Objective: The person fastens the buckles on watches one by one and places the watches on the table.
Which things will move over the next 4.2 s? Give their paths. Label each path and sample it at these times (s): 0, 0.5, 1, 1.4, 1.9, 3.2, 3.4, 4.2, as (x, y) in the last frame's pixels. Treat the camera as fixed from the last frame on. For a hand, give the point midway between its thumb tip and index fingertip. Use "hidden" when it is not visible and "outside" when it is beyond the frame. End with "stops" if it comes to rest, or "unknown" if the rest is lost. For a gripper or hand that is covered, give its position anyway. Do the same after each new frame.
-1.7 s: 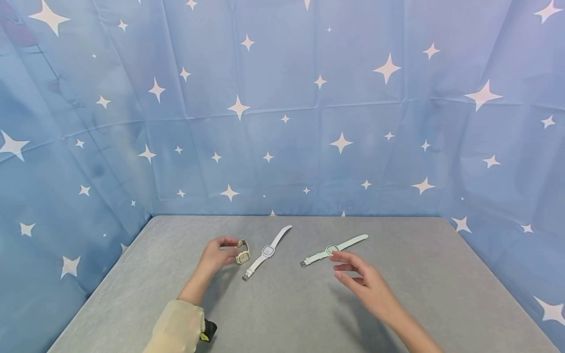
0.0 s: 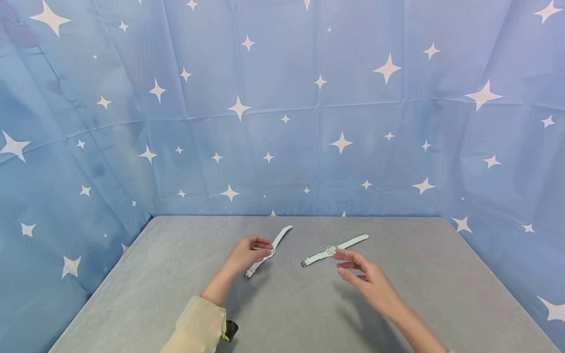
left hand: (277, 248) (289, 251) (301, 255) (308, 255) (320, 254) (327, 262) (329, 261) (331, 255)
right hand: (342, 261) (345, 258) (347, 254) (349, 255) (350, 256) (354, 256) (353, 257) (350, 246)

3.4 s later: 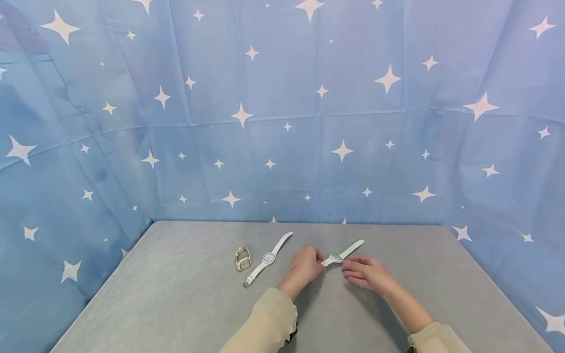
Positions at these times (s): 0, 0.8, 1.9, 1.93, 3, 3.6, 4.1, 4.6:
left hand: (330, 267) (332, 262) (325, 273) (325, 273) (322, 273) (316, 270) (326, 273) (328, 270)
right hand: (354, 263) (351, 253) (357, 252) (357, 252) (355, 247) (358, 243) (356, 243) (352, 243)

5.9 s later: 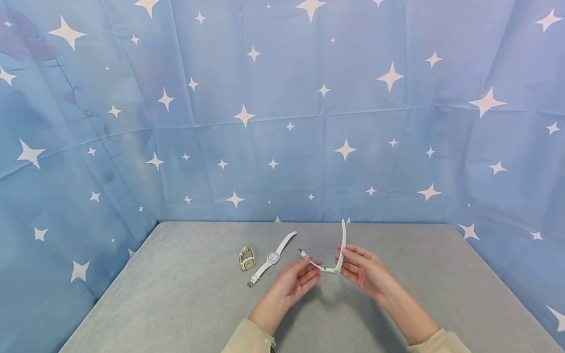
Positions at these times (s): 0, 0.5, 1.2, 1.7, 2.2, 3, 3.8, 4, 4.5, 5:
left hand: (319, 259) (312, 254) (304, 245) stops
right hand: (348, 249) (348, 247) (347, 247) (343, 248) (340, 249) (339, 252) (338, 253) stops

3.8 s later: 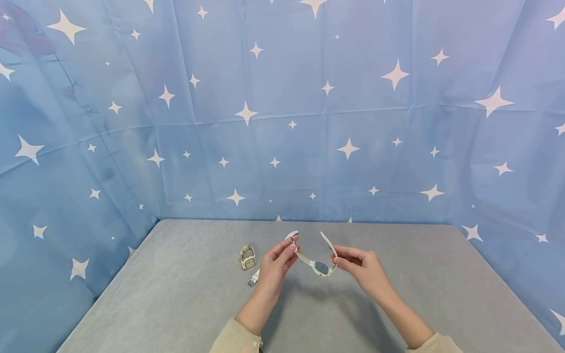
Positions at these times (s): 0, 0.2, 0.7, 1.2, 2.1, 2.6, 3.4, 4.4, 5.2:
mint green watch: (321, 268) (321, 268) (321, 269) (321, 269) (322, 274) (322, 276) (323, 279) (324, 281) (326, 284)
left hand: (303, 242) (303, 243) (304, 243) (305, 243) (309, 247) (311, 249) (313, 252) (317, 254) (321, 259)
right hand: (340, 254) (340, 254) (338, 255) (338, 256) (335, 260) (334, 262) (333, 265) (332, 268) (331, 271)

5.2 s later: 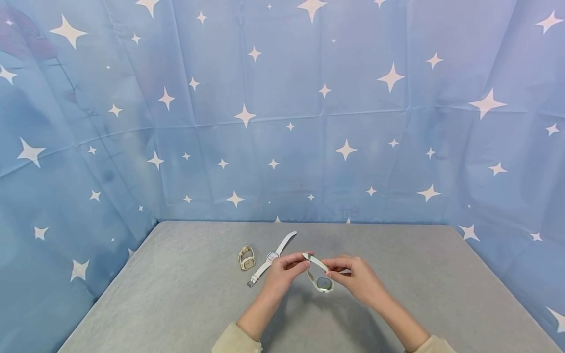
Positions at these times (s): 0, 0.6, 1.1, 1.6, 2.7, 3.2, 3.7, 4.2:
left hand: (319, 258) (315, 259) (317, 260) (316, 260) (313, 253) (313, 254) (321, 265) (325, 269)

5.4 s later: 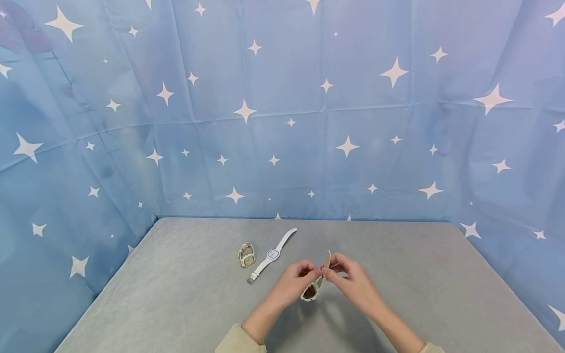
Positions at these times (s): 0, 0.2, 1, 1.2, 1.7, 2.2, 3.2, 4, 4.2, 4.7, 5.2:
right hand: (329, 269) (329, 267) (331, 269) (330, 269) (326, 272) (326, 274) (327, 269) (333, 263) stops

